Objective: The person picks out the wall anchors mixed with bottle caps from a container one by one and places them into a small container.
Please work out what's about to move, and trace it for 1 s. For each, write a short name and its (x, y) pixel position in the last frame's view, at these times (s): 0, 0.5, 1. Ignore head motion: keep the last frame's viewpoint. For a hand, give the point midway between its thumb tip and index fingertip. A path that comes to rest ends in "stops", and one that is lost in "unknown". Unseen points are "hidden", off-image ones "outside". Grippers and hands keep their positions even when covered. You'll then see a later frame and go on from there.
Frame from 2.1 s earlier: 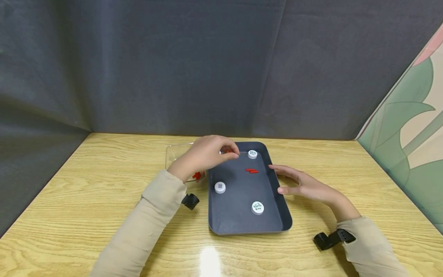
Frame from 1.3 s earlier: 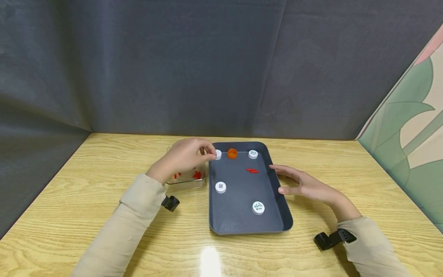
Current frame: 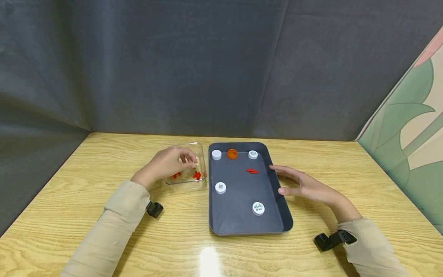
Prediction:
red plastic wall anchor: (195, 165) (189, 176) (189, 176)

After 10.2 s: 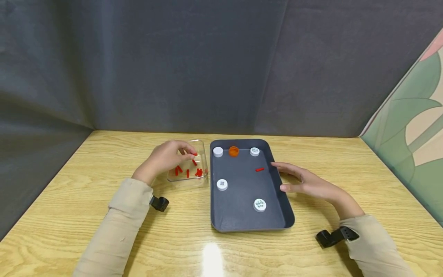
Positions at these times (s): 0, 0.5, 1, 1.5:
red plastic wall anchor: (195, 155) (194, 158) (191, 170) (191, 170)
left hand: (200, 156) (200, 157) (202, 155) (210, 150)

